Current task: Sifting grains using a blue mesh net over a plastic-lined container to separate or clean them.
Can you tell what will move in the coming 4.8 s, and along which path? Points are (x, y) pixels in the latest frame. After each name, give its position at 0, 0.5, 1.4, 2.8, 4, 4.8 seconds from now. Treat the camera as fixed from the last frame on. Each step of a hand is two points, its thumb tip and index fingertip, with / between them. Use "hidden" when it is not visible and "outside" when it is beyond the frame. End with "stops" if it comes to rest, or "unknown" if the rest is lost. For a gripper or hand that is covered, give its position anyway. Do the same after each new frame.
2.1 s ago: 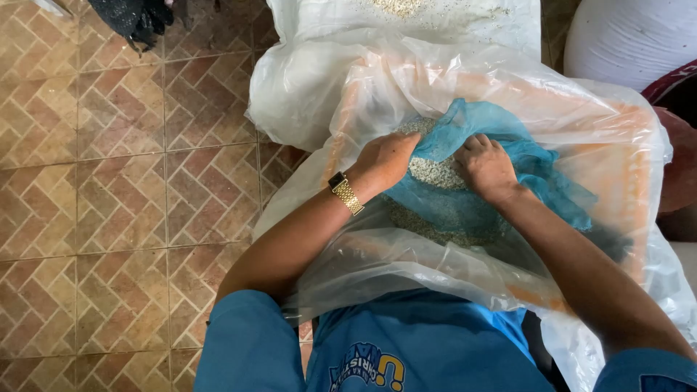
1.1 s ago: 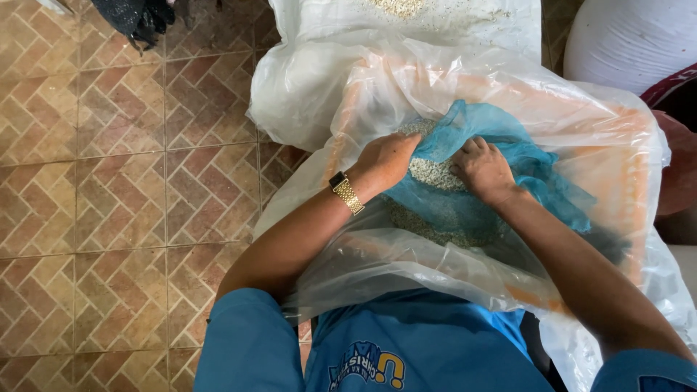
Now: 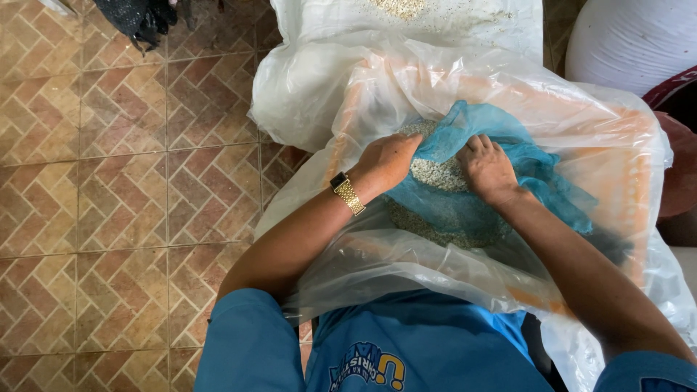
right hand: (460, 161)/(468, 161) (455, 164)/(464, 163) (458, 164)/(465, 166) (454, 167)/(466, 165) (426, 188)/(424, 176) (449, 183)/(451, 172)

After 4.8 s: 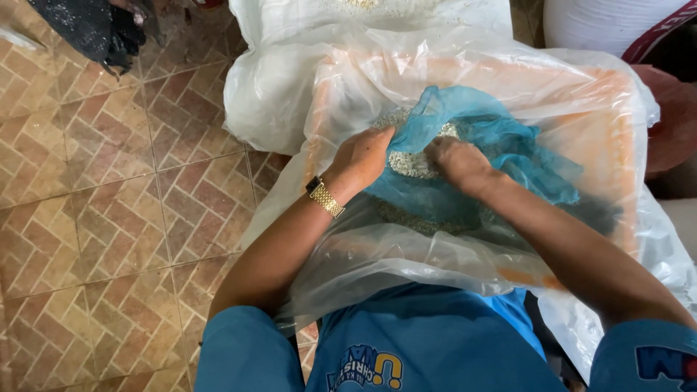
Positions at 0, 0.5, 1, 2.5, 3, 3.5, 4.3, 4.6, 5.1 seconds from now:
blue mesh net with grains: (468, 150) (468, 151) (466, 154) (464, 151) (462, 153) (449, 155) (451, 154) stops
left hand: (380, 149)/(392, 129) (378, 148)/(392, 127) (378, 149)/(391, 129) (379, 148)/(392, 129) (381, 147)/(391, 128) (386, 144)/(394, 130) (371, 145)/(382, 148) stops
right hand: (434, 167)/(435, 155) (425, 160)/(431, 151) (441, 151)/(441, 150) (438, 174)/(441, 153) (426, 152)/(435, 149) (455, 148)/(460, 142) (489, 164)/(501, 121) (501, 148)/(504, 146) (504, 128)/(497, 116)

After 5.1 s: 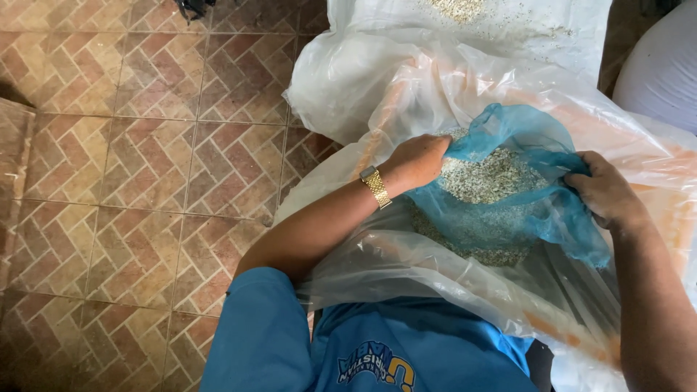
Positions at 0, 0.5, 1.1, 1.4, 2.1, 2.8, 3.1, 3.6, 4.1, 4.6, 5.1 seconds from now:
blue mesh net with grains: (510, 183) (504, 184) (521, 165) (551, 162) (516, 164) (524, 167) (540, 165) (518, 166) (477, 193) (515, 147) (534, 154)
left hand: (445, 157)/(442, 160) (443, 150)/(444, 155) (444, 143)/(449, 143) (442, 150)/(440, 148) (468, 126)/(479, 123) (451, 130)/(460, 128) (448, 136)/(461, 136) (462, 127)/(472, 132) (439, 104)/(458, 101) (454, 147)/(448, 144) (443, 165)/(438, 145)
right hand: (568, 177)/(563, 163) (543, 190)/(547, 188) (581, 160)/(581, 156) (626, 146)/(623, 127) (574, 184)/(563, 174) (571, 182)/(559, 161) (603, 177)/(600, 158) (565, 184)/(559, 171) (512, 249)/(500, 216) (568, 172)/(567, 164) (586, 168)/(585, 145)

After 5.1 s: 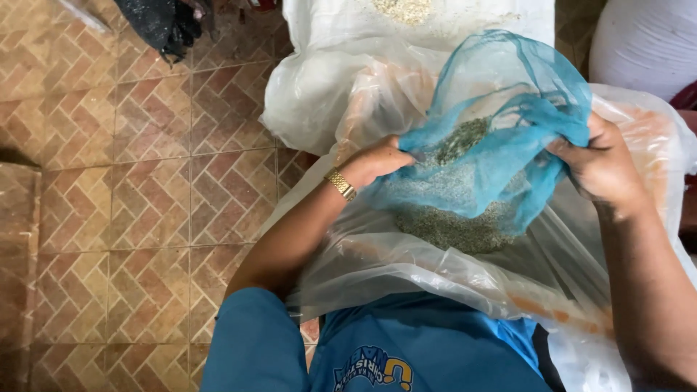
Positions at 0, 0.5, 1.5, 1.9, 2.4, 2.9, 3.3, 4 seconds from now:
blue mesh net with grains: (495, 136) (485, 140) (487, 146) (479, 160) (469, 167) (471, 166) (475, 165) (480, 161)
left hand: (413, 161)/(407, 143) (417, 149)/(428, 146) (420, 153)/(433, 147) (422, 156)/(434, 149) (431, 149)/(443, 149) (431, 148)/(441, 150) (419, 170)/(430, 157) (407, 155)/(398, 163)
right hand: (546, 142)/(540, 120) (544, 147)/(539, 130) (555, 124)/(578, 106) (534, 132)/(542, 110) (517, 163)/(520, 152) (529, 154)/(539, 158) (530, 148)/(530, 140) (532, 137)/(536, 137)

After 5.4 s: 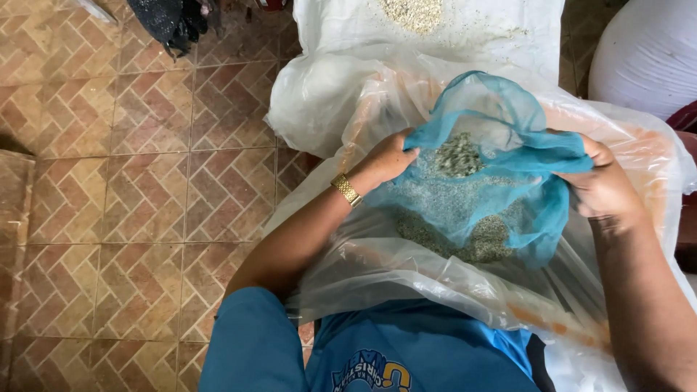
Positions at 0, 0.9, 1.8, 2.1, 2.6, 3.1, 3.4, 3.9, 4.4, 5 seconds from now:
left hand: (421, 147)/(418, 129) (438, 143)/(460, 133) (420, 150)/(431, 150) (425, 147)/(428, 157) (426, 149)/(430, 157) (423, 152)/(434, 150) (434, 146)/(447, 148) (435, 136)/(459, 129) (424, 153)/(434, 152) (427, 152)/(438, 148)
right hand: (541, 164)/(538, 142) (514, 178)/(506, 171) (547, 173)/(544, 160) (526, 174)/(516, 167) (529, 173)/(520, 164) (548, 180)/(544, 170) (527, 177)/(520, 173) (516, 182)/(512, 175) (535, 177)/(525, 164) (523, 178)/(515, 170)

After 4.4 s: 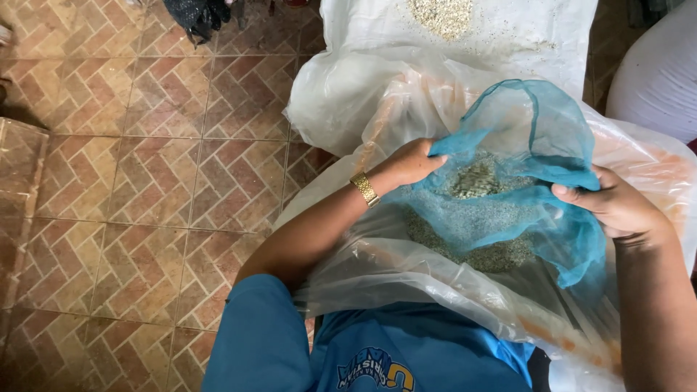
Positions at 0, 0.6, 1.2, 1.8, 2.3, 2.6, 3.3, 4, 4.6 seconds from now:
blue mesh net with grains: (510, 176) (504, 174) (502, 177) (518, 179) (493, 181) (493, 180) (512, 174) (499, 177) (500, 175)
left hand: (446, 156)/(454, 157) (449, 156)/(460, 153) (445, 164)/(448, 164) (422, 166)/(429, 144) (465, 154)/(484, 154) (461, 149)/(472, 158) (434, 160)/(446, 160) (442, 164)/(453, 151) (445, 161)/(457, 154)
right hand: (556, 190)/(547, 176) (543, 190)/(535, 181) (542, 192)/(538, 150) (580, 197)/(576, 174) (531, 197)/(520, 186) (531, 196)/(521, 188) (554, 179)/(547, 160) (537, 192)/(530, 187) (537, 191)/(535, 185)

